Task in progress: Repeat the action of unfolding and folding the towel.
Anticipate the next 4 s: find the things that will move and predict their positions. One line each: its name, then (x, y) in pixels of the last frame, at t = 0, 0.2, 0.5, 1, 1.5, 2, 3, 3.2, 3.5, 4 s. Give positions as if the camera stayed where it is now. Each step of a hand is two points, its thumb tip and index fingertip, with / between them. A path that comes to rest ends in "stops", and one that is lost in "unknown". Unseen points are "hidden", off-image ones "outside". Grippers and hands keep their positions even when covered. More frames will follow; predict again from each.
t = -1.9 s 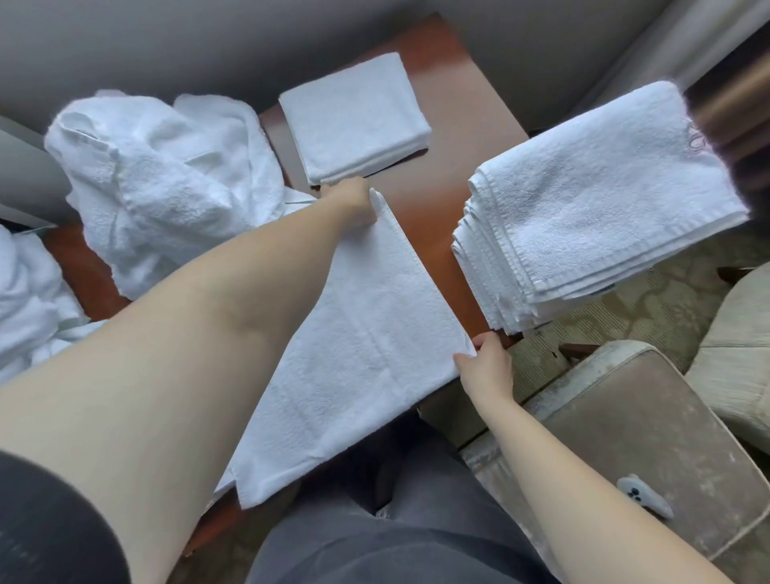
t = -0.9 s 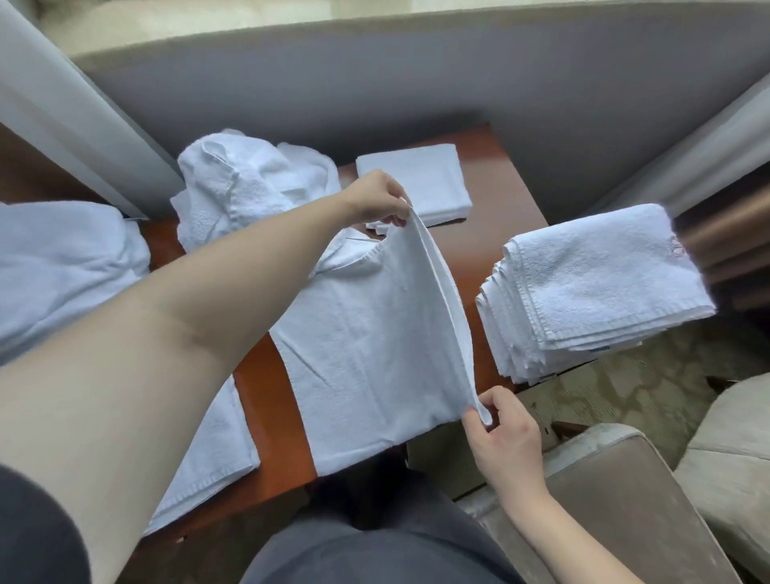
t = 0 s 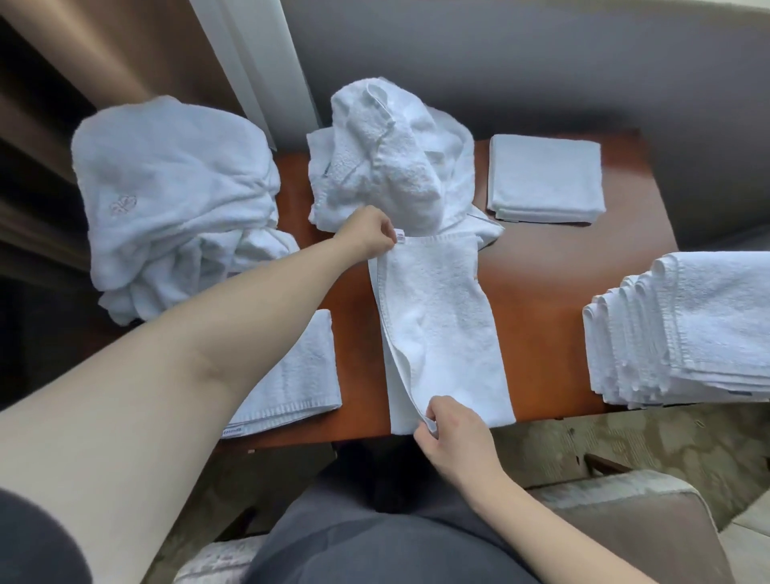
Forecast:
white towel with red flower logo: (443, 331) (438, 335) (435, 338) (434, 338) (433, 326) (431, 301) (428, 358) (430, 363) (425, 346) (315, 332)
left hand: (386, 243)/(393, 247) (387, 263)/(391, 256) (401, 318)/(375, 304) (408, 337)/(386, 339) (399, 311)/(374, 295) (390, 312)/(383, 276) (404, 369)/(357, 358) (403, 373)/(387, 371) (380, 357)/(384, 337) (250, 362)/(251, 329)
right hand: (426, 422)/(437, 427) (400, 419)/(411, 413) (465, 352)/(471, 352) (476, 322)/(488, 334) (494, 316)/(496, 292) (499, 315)/(488, 284) (469, 350)/(480, 354) (466, 358)/(469, 360) (464, 346)/(456, 348) (345, 334)/(345, 326)

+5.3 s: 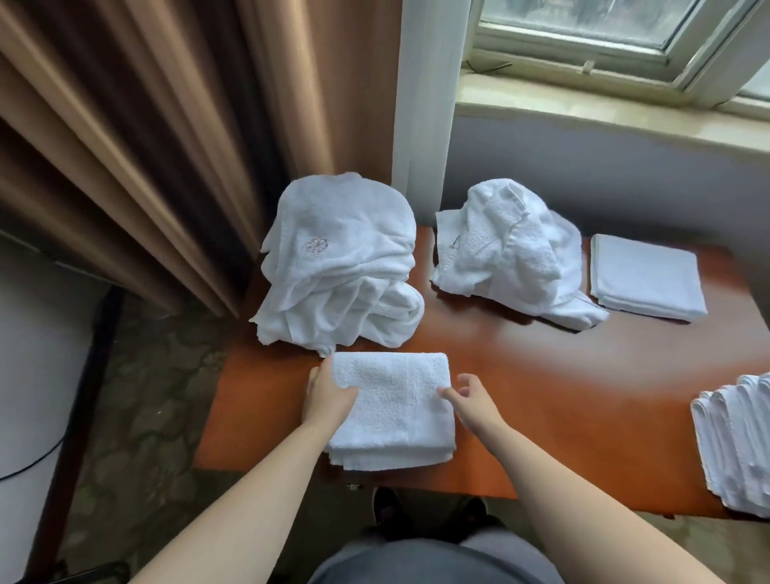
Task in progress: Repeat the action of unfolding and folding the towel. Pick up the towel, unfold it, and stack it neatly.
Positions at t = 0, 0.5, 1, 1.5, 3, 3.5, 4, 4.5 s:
white towel with red flower logo: (513, 246) (513, 246) (513, 246) (505, 239) (586, 222) (513, 284) (493, 292) (490, 299)
left hand: (353, 389)/(332, 354) (433, 303)/(419, 268) (489, 259)/(470, 245) (479, 247)/(465, 236) (524, 126)/(527, 156) (471, 172)/(469, 195) (438, 258)/(421, 245) (453, 269)/(431, 268)
right hand: (439, 387)/(458, 377) (511, 298)/(515, 302) (553, 256)/(557, 255) (504, 243)/(534, 242) (731, 150)/(686, 185) (638, 213)/(630, 221) (592, 272)/(594, 279) (544, 333)/(547, 349)

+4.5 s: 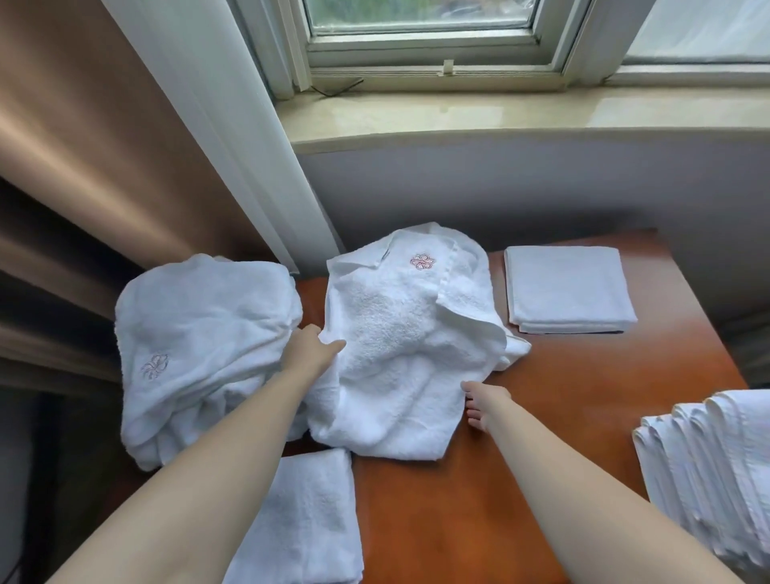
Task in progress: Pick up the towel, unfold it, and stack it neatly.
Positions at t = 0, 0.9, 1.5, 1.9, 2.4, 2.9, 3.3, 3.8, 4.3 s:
white towel with red flower logo: (403, 349) (398, 347) (424, 314) (441, 287) (458, 296) (503, 269) (539, 251) (523, 274) (516, 279)
left hand: (341, 339)/(320, 339) (303, 312)/(303, 328) (217, 177)/(225, 190) (157, 76)/(164, 98) (263, 206)/(264, 217) (247, 135)/(254, 156) (262, 121)/(270, 146) (258, 150)/(243, 141) (278, 209)/(259, 159)
right hand: (458, 386)/(470, 399) (453, 380)/(458, 384) (673, 231)/(671, 261) outside (743, 102)/(753, 121) outside outside outside/(760, 94) outside/(768, 95)

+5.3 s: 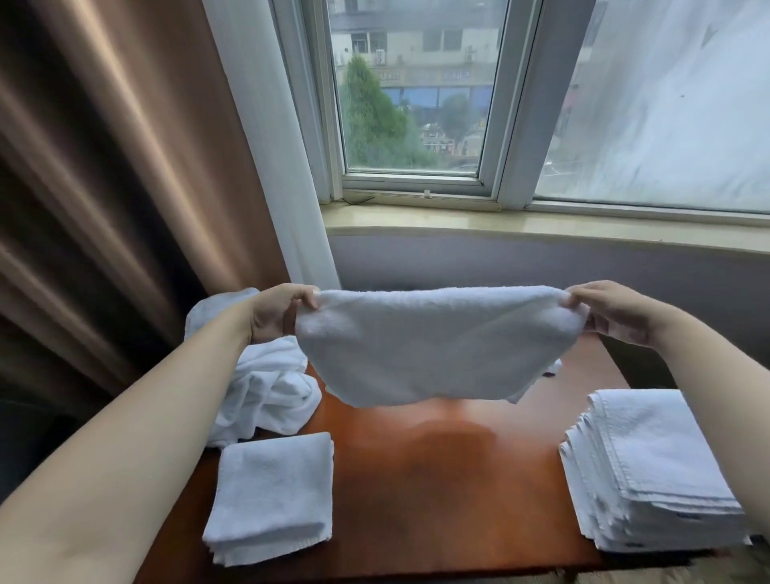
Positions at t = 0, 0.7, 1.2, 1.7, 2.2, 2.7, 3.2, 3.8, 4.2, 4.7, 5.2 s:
white towel with red flower logo: (436, 343) (442, 462) (435, 424) (432, 427) (433, 419) (437, 429) (436, 428) (439, 423) (442, 419) (445, 429) (440, 438)
left hand: (317, 310)/(317, 307) (340, 395)/(336, 394) (375, 408)/(377, 401) (403, 513)/(397, 504) (390, 525)/(405, 509) (380, 530)/(383, 523) (374, 518)/(379, 500) (361, 457)/(363, 451) (367, 457)/(371, 456) (344, 506)/(363, 495) (380, 527)/(381, 508)
right hand: (562, 303)/(558, 308) (532, 381)/(533, 390) (499, 401)/(496, 382) (492, 535)/(488, 507) (480, 491)/(486, 489) (485, 507)/(489, 490) (491, 502)/(492, 491) (508, 415)/(504, 413) (543, 430)/(542, 436) (540, 484)/(542, 491) (523, 513)/(533, 515)

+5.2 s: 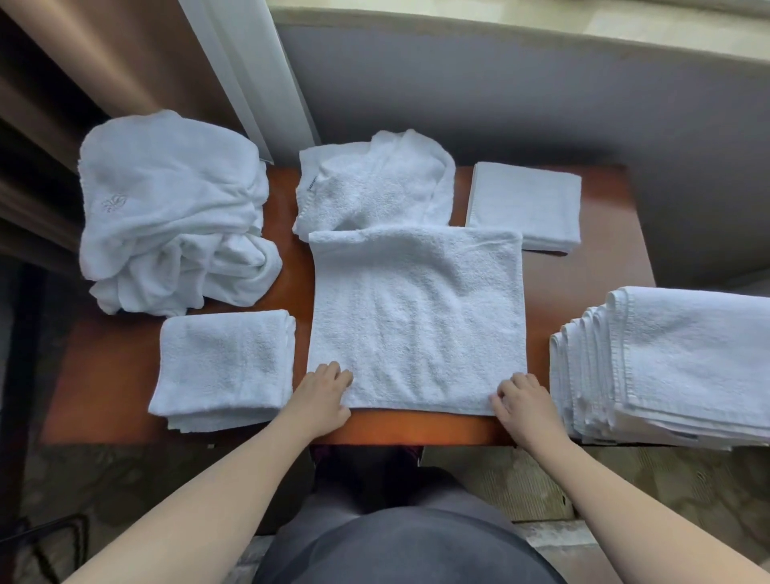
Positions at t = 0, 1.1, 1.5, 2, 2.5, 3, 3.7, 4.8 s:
white towel with red flower logo: (417, 319) (434, 348) (448, 347) (478, 337) (425, 335) (405, 347) (411, 345) (387, 269)
left hand: (342, 403)/(346, 385) (489, 255)/(492, 239) (525, 243)/(521, 243) (544, 207)/(537, 224) (403, 237)/(402, 236) (373, 325)/(353, 321) (387, 344)/(380, 343) (331, 278)/(336, 241)
right hand: (495, 398)/(505, 399) (512, 399)/(519, 413) (533, 401)/(543, 415) (546, 429)/(568, 433) (420, 433)/(434, 434) (420, 370)/(435, 364) (450, 335)/(448, 340) (442, 299)/(441, 251)

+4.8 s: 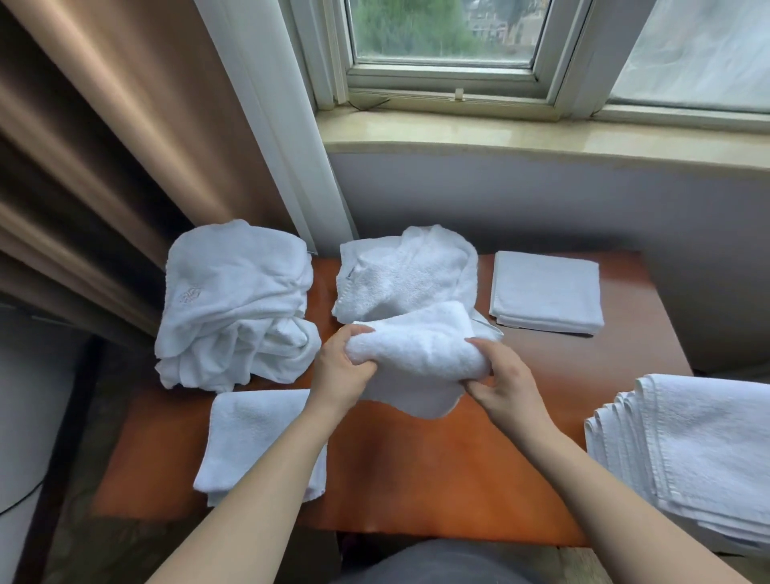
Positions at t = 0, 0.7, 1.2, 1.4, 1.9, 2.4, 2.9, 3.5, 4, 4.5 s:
white towel with red flower logo: (419, 355) (418, 441) (418, 443) (419, 445) (428, 453) (437, 449) (399, 395) (257, 409) (254, 423) (255, 434)
left hand: (368, 363)/(374, 331) (371, 425)/(354, 409) (385, 444)/(371, 443) (379, 447)/(369, 442) (389, 457)/(367, 438) (400, 455)/(406, 449) (353, 407)/(359, 385) (213, 413)/(221, 392) (210, 442)/(206, 417) (216, 448)/(204, 404)
right hand: (470, 384)/(467, 340) (483, 425)/(495, 434) (451, 427)/(461, 450) (448, 435)/(457, 449) (458, 445)/(487, 448) (481, 425)/(482, 441) (444, 377)/(440, 386) (304, 392)/(315, 415) (286, 424)/(298, 400) (293, 439)/(308, 389)

